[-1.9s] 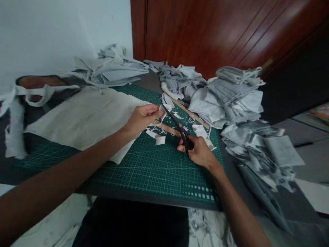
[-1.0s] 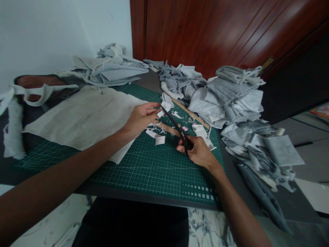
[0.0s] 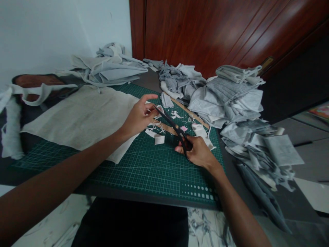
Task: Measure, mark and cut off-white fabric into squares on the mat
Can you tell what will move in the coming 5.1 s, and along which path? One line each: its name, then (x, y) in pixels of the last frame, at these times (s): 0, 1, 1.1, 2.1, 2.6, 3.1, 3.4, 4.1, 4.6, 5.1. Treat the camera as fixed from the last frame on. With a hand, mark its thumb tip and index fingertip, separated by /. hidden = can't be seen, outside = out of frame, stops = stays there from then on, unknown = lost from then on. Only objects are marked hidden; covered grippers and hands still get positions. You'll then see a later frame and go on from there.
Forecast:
black tailor's scissors: (176, 128) (177, 128) (178, 128) (178, 128) (181, 124) (179, 126) (183, 123) (190, 120) (185, 121) (184, 120)
small off-white fabric square: (159, 110) (159, 108) (160, 108) (162, 108) (161, 111) (161, 112) (164, 110) (159, 115) (170, 137) (170, 139)
left hand: (162, 113)/(159, 98) (159, 110)/(153, 94) (160, 110)/(153, 93) (163, 109)/(157, 97) (162, 111)/(158, 99) (164, 111)/(161, 105) (164, 110)/(161, 109) (164, 115)/(160, 112) (174, 139)/(180, 126) (177, 141)/(182, 129)
right hand: (172, 148)/(180, 148) (174, 148)/(181, 147) (175, 147)/(182, 147) (174, 147)/(184, 150) (177, 142)/(185, 148) (176, 144)/(183, 147) (177, 141)/(183, 144) (180, 139)/(184, 143) (173, 143)/(176, 139) (172, 139)/(176, 142)

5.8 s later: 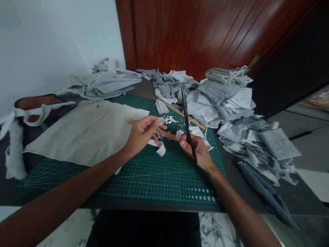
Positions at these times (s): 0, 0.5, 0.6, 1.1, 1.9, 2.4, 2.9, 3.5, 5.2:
black tailor's scissors: (187, 125) (174, 131) (174, 131) (175, 130) (182, 123) (181, 120) (184, 119) (185, 117) (176, 126)
large off-white fabric sheet: (89, 133) (89, 133) (89, 133) (89, 133) (89, 133) (89, 133) (89, 133) (89, 133) (89, 140)
small off-white fabric square: (161, 121) (154, 117) (154, 117) (155, 117) (128, 110) hidden hidden hidden hidden
curled off-white fabric strip: (159, 147) (159, 147) (159, 147) (159, 147) (159, 147) (159, 147) (159, 147) (158, 114) (145, 104)
left hand: (164, 121)/(162, 125) (155, 113)/(153, 119) (155, 113)/(153, 120) (157, 115)/(157, 119) (131, 112)/(138, 107) (136, 113)/(139, 108) (153, 129)/(156, 128) (149, 115)/(149, 104) (113, 130)/(117, 116)
right hand: (177, 142)/(181, 146) (172, 153)/(178, 148) (172, 153)/(178, 148) (171, 150)/(176, 154) (177, 141)/(180, 144) (183, 137)/(186, 140) (185, 137)/(188, 132) (187, 134)/(190, 129) (187, 142)/(186, 135)

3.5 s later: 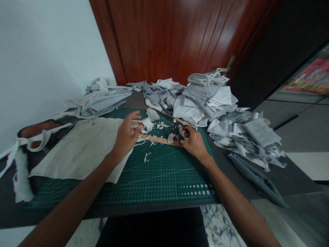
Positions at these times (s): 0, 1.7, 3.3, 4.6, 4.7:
black tailor's scissors: (174, 121) (169, 131) (169, 127) (187, 115) (187, 115)
wide wooden ruler: (155, 139) (155, 139) (147, 155) (165, 118) (166, 116)
large off-white fabric sheet: (87, 148) (89, 157) stops
curled off-white fabric strip: (147, 124) (136, 114) stops
bunch of fabric trimmings and threads: (161, 128) (161, 128) (161, 128) (167, 114) (167, 113)
left hand: (140, 126)/(139, 116) (110, 143)/(113, 130) (118, 140)/(118, 142) unknown
right hand: (178, 137)/(181, 132) (181, 144)/(179, 137) (171, 141)/(177, 138) (184, 128)/(190, 128) (184, 129)/(190, 128)

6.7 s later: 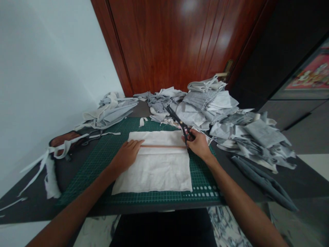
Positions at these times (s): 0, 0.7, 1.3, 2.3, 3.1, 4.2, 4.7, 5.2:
black tailor's scissors: (181, 123) (176, 132) (172, 140) (172, 128) stops
wide wooden ruler: (159, 145) (158, 155) (152, 163) (157, 161) (150, 152) (148, 146) stops
large off-white fabric sheet: (155, 161) (152, 168) (146, 176) (144, 177) (148, 169) (149, 158) stops
pink tailor's chalk: hidden hidden hidden (187, 128) (170, 135) (166, 142) (170, 137) (167, 140)
left hand: (137, 147)/(144, 142) (129, 164)/(135, 153) (121, 174)/(128, 160) (137, 162)/(143, 159) (155, 154)/(162, 149) (154, 148)/(160, 142) (153, 147)/(157, 145) (155, 147)/(159, 145)
right hand: (183, 138)/(185, 136) (189, 145)/(185, 138) (185, 148)/(181, 141) (188, 130)/(189, 130) (168, 134)/(167, 135) (164, 143)/(163, 144) (168, 137)/(169, 138) (165, 140)/(166, 141)

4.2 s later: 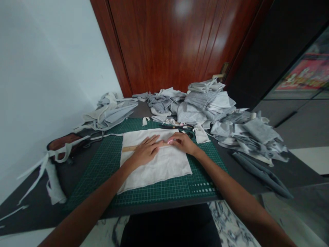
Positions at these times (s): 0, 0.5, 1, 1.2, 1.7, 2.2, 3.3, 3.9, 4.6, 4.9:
pink tailor's chalk: (170, 141) (174, 136) (171, 139) (169, 142) (164, 144) (164, 144) (182, 141) (183, 138) (164, 144) (169, 143)
right hand: (169, 142)/(167, 143) (172, 136)/(172, 137) (169, 139)/(170, 140) (167, 143)/(167, 143) (163, 146)/(162, 147) (164, 146)/(161, 146) (181, 142)/(180, 142) (181, 139)/(181, 139) (164, 146)/(161, 146) (169, 144)/(167, 145)

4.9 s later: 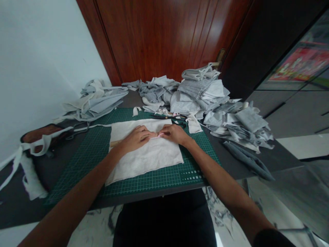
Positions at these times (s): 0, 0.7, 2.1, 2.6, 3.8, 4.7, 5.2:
wide wooden ruler: (143, 138) (143, 138) (157, 163) (165, 159) (169, 158) stops
pink tailor's chalk: (161, 134) (176, 131) (161, 135) (166, 127) (162, 137) (168, 149) (179, 164)
left hand: (150, 137)/(154, 136) (149, 137)/(155, 136) (152, 152)/(152, 141) (157, 150)/(160, 139) (160, 150)/(161, 138) stops
right hand: (160, 136)/(158, 136) (176, 132)/(175, 133) (160, 135)/(161, 137) (163, 127)/(165, 130) (160, 138)/(160, 139) (165, 150)/(168, 151) (179, 165)/(179, 167)

